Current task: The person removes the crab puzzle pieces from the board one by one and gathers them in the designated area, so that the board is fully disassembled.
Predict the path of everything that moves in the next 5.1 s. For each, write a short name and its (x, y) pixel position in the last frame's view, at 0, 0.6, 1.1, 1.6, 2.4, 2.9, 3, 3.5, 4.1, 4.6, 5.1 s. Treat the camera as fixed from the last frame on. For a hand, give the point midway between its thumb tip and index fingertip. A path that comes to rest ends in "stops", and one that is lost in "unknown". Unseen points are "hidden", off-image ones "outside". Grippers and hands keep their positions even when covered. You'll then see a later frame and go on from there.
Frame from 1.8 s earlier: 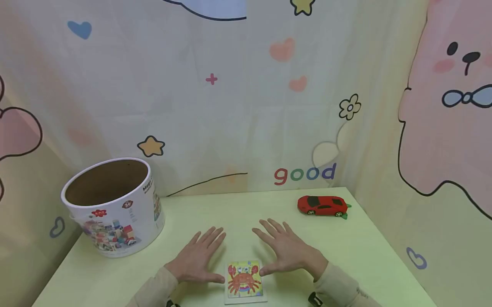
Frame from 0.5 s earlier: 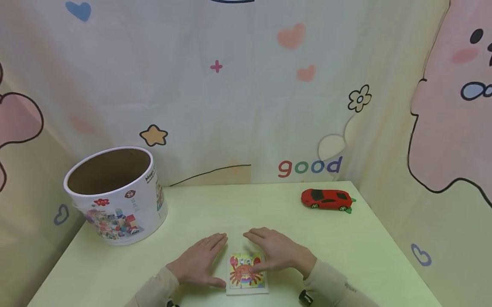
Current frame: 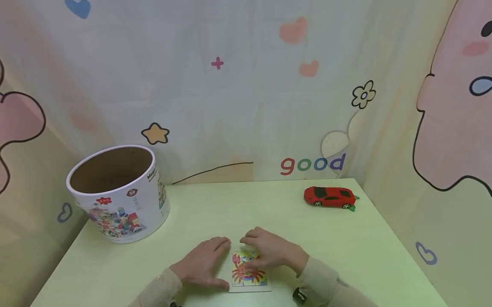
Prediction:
yellow puzzle piece with red crab claw: (238, 258) (238, 258) (238, 256) (238, 256) (238, 256) (238, 257) (238, 257) (238, 256) (238, 256) (242, 253) (250, 250)

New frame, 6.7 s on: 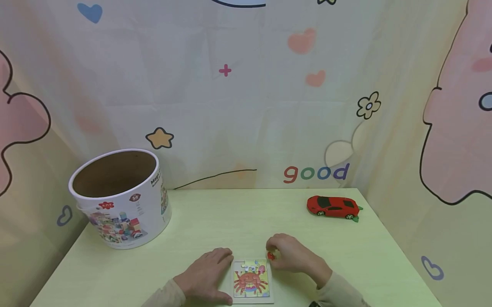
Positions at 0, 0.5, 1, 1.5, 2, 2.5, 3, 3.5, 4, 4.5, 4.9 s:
yellow puzzle piece with red crab claw: (271, 255) (277, 258) (283, 258) (288, 259) (290, 260) (292, 260) (292, 260) (291, 261) (291, 261) (289, 259) hidden
right hand: (270, 250) (276, 252) (281, 252) (286, 254) (288, 256) (289, 257) (289, 258) (289, 258) (288, 257) (280, 251) (273, 250)

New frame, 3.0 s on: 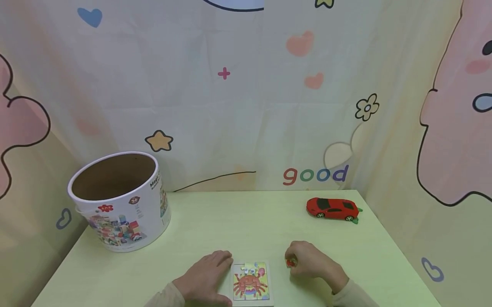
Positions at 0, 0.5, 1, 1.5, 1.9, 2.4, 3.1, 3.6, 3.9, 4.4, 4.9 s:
right hand: (288, 260) (288, 260) (288, 259) (280, 253) (273, 252) (264, 256) (257, 258) (254, 260) (252, 260) stops

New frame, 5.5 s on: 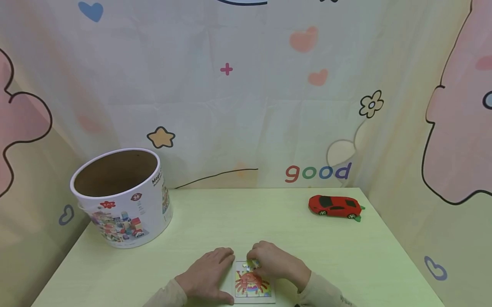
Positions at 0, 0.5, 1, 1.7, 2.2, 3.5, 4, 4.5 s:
yellow puzzle piece with crab eyes: (251, 265) (251, 265) (251, 264) (252, 264) (252, 263) (256, 259) (263, 258) (269, 258)
right hand: (253, 261) (252, 261) (252, 260) (253, 258) (253, 257) (257, 254) (264, 252) (270, 252)

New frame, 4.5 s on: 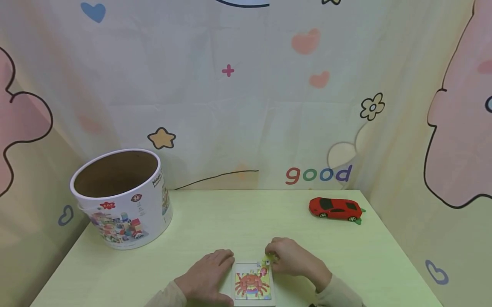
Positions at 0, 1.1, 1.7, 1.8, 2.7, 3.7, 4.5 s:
yellow puzzle piece with crab eyes: (269, 260) (277, 260) (282, 260) (282, 259) (292, 261) (303, 260) (307, 261)
right hand: (270, 254) (278, 252) (283, 251) (283, 251) (292, 254) (304, 254) (307, 257)

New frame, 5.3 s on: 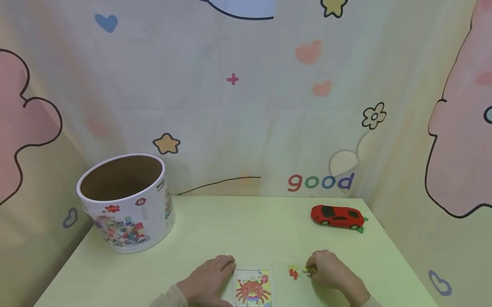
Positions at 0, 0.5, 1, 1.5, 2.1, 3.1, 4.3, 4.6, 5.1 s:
right hand: (309, 266) (309, 266) (307, 264) (308, 264) (306, 261) (279, 263) (268, 267) (268, 267) (264, 268)

